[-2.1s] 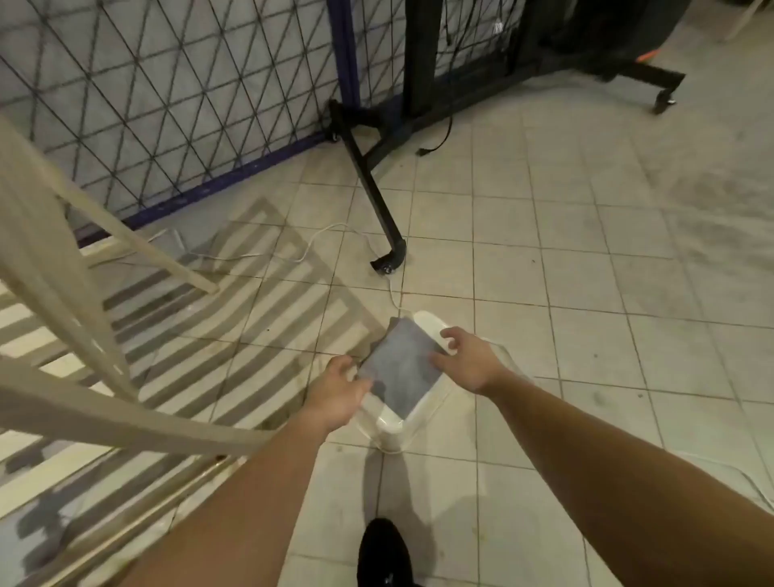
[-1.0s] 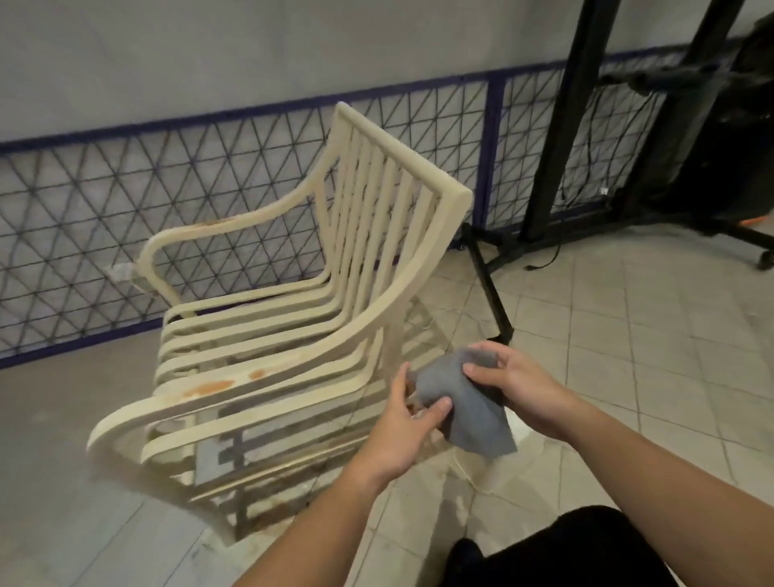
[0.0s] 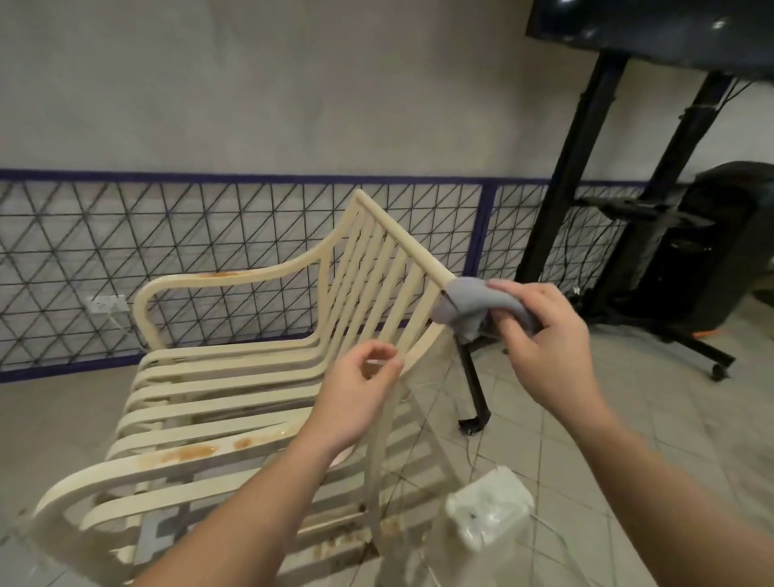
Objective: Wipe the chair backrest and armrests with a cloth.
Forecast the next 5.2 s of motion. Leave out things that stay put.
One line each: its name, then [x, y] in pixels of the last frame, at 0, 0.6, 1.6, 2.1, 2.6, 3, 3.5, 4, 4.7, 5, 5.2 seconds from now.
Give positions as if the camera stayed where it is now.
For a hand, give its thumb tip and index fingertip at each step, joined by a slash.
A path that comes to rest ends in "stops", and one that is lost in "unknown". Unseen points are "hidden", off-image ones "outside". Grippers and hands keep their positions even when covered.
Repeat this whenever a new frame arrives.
grey cloth: [478, 305] [426, 358] [395, 374] [414, 364] [366, 375] [303, 421] [315, 417] [338, 412] [406, 376] [324, 440] [310, 463]
left hand: [399, 356]/[401, 353] [374, 401]/[372, 393] [373, 402]/[371, 392] [374, 404]/[373, 388] [285, 449]/[288, 404] [267, 452]/[272, 418] [241, 453]/[245, 440] stops
right hand: [501, 311]/[492, 283] [428, 346]/[432, 330] [395, 386]/[391, 369] [423, 367]/[407, 352] [378, 382]/[363, 366] [314, 425]/[313, 411] [322, 412]/[316, 418] [347, 419]/[338, 405] [405, 386]/[410, 368] [331, 448]/[323, 434] [326, 449]/[321, 438]

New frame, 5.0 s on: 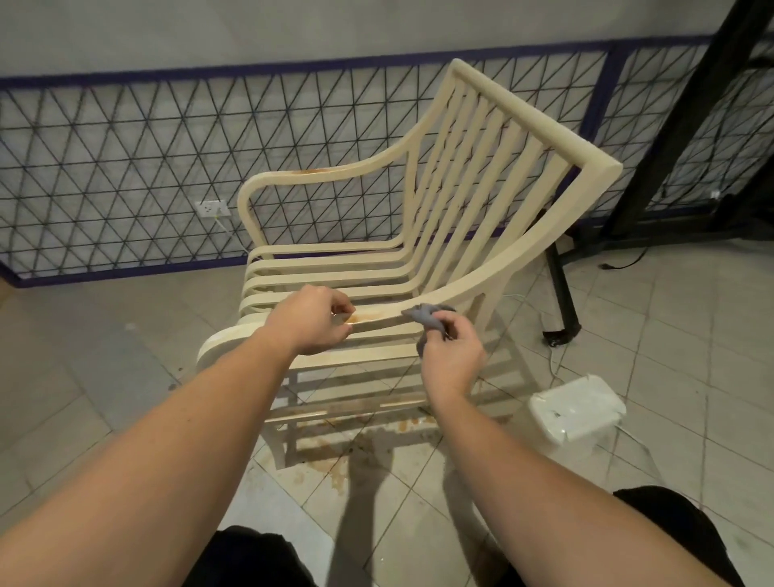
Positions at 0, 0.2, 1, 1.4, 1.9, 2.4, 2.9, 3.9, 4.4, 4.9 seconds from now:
grey cloth: [427, 322] [414, 341] [327, 361] [390, 357] [363, 337] [374, 337] [275, 350] [239, 359] [221, 350] [375, 296]
left hand: [354, 324]/[355, 316] [352, 327]/[354, 314] [305, 353]/[324, 316] [314, 352]/[323, 300] [354, 350]/[353, 352] [362, 347]/[350, 343] [258, 354]/[254, 349] [210, 369]/[214, 375] [206, 352]/[200, 349] [354, 272]/[341, 261]
right hand: [433, 330]/[426, 316] [428, 330]/[424, 319] [337, 345]/[329, 338] [390, 334]/[396, 329] [369, 341]/[374, 342] [405, 292]/[405, 303] [399, 308]/[412, 320] [403, 308]/[398, 305] [395, 305]/[392, 279] [374, 280]/[372, 276]

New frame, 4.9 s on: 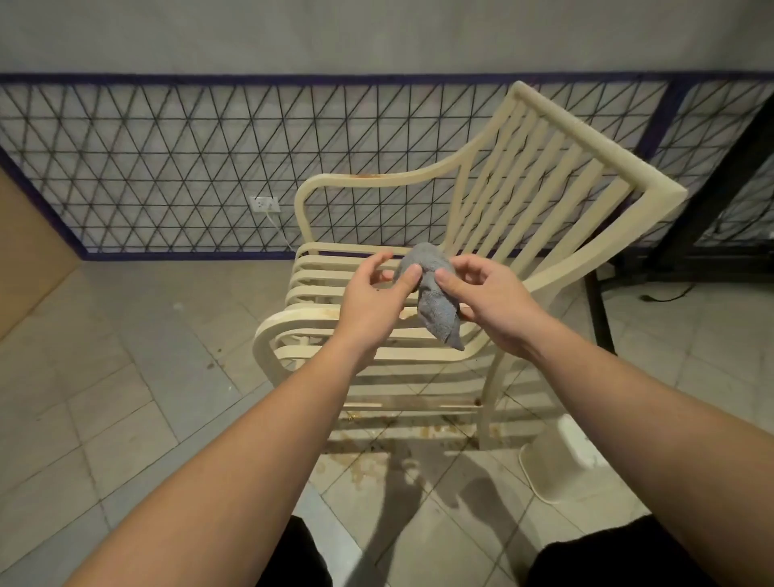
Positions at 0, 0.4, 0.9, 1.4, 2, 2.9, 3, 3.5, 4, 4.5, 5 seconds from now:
grey cloth: [433, 292] [457, 274] [454, 310] [465, 289] [441, 308] [439, 315] [428, 318] [371, 316] [375, 311] [334, 313] [346, 305]
left hand: [417, 268]/[403, 258] [412, 273]/[398, 267] [340, 318]/[351, 313] [340, 314]/[352, 311] [335, 316]/[350, 311] [336, 314]/[353, 305] [333, 318]/[347, 315] [312, 327]/[313, 312] [311, 325]/[303, 327] [312, 326]/[318, 310] [298, 323]/[309, 299]
right hand: [436, 277]/[433, 274] [465, 253]/[468, 242] [452, 320]/[461, 299] [481, 294]/[459, 281] [442, 315]/[434, 294] [451, 321]/[430, 306] [435, 324]/[418, 310] [373, 322]/[360, 303] [383, 311]/[369, 302] [347, 322]/[328, 305] [351, 307]/[343, 302]

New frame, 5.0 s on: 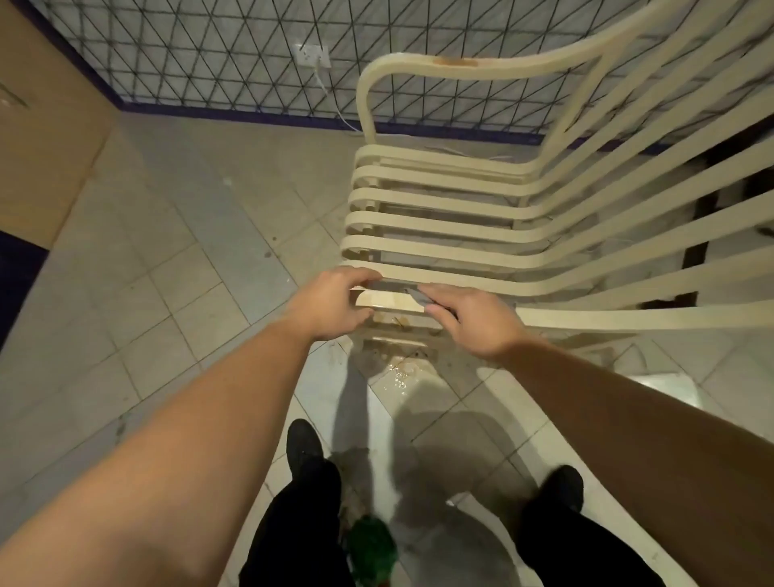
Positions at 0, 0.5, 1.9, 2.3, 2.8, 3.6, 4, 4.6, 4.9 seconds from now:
grey cloth: [422, 297] [411, 302] [349, 303] [389, 256] [377, 308] [430, 302] [495, 312] outside [740, 314]
left hand: [369, 311]/[381, 276] [368, 309]/[377, 292] [327, 325]/[314, 278] [315, 332]/[307, 284] [337, 304]/[342, 284] [388, 307]/[401, 255] [461, 292]/[461, 279] [523, 300]/[521, 304] [532, 313]/[535, 316]
right hand: [428, 306]/[417, 287] [426, 312]/[407, 291] [374, 314]/[347, 289] [408, 257]/[392, 219] [403, 317]/[372, 294] [422, 296]/[425, 296] [504, 315]/[503, 314] [746, 309]/[757, 293] [650, 319]/[651, 314]

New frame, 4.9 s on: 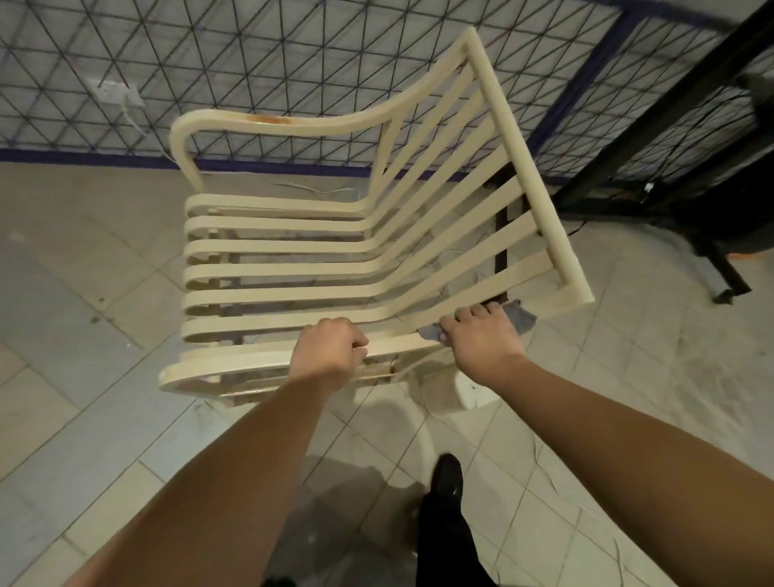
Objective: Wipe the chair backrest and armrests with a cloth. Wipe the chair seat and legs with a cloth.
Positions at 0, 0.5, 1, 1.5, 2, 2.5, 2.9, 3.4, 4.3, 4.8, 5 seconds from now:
grey cloth: [498, 318] [294, 353] [175, 379] [162, 379] [141, 335] [151, 316] [174, 309] [108, 316] [200, 373] [165, 363] [179, 376]
left hand: [365, 345]/[368, 347] [210, 389]/[196, 345] [155, 410]/[132, 380] [150, 400]/[150, 362] [77, 341]/[123, 341] [115, 321]/[144, 319] [130, 297]/[147, 315] [76, 313]/[103, 340] [188, 370]/[209, 346] [150, 353]/[178, 356] [161, 368]/[187, 367]
right hand: [448, 333]/[450, 328] [298, 353]/[293, 339] [178, 383]/[166, 376] [173, 387]/[153, 375] [137, 305]/[126, 307] [176, 293]/[164, 289] [217, 304]/[211, 293] [207, 323]/[207, 305] [230, 360]/[222, 337] [205, 355]/[207, 334] [210, 353]/[218, 357]

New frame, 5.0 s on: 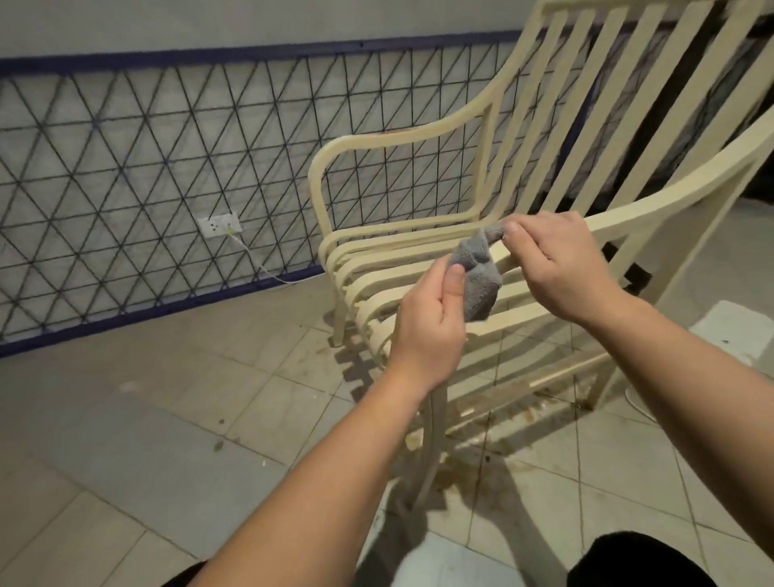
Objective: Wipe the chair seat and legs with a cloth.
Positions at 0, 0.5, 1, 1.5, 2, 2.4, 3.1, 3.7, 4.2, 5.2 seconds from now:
grey cloth: [476, 274] [431, 357] [445, 388] [432, 425] [422, 462] [440, 457] [411, 533] [433, 499] [439, 485] [472, 514]
left hand: [455, 263]/[479, 263] [424, 373]/[417, 347] [439, 408]/[431, 376] [427, 438]/[437, 426] [418, 470]/[428, 470] [436, 464]/[453, 471] [402, 527]/[407, 528] [421, 491]/[427, 486] [428, 483]/[442, 484] [431, 303]/[440, 333]
right hand: [510, 220]/[501, 254] [509, 217]/[480, 236] [461, 270]/[447, 279] [485, 278]/[472, 265] [478, 284]/[459, 283] [465, 391]/[468, 369] [452, 393]/[460, 380] [450, 394]/[456, 377] [452, 396]/[457, 379] [474, 504]/[470, 511]

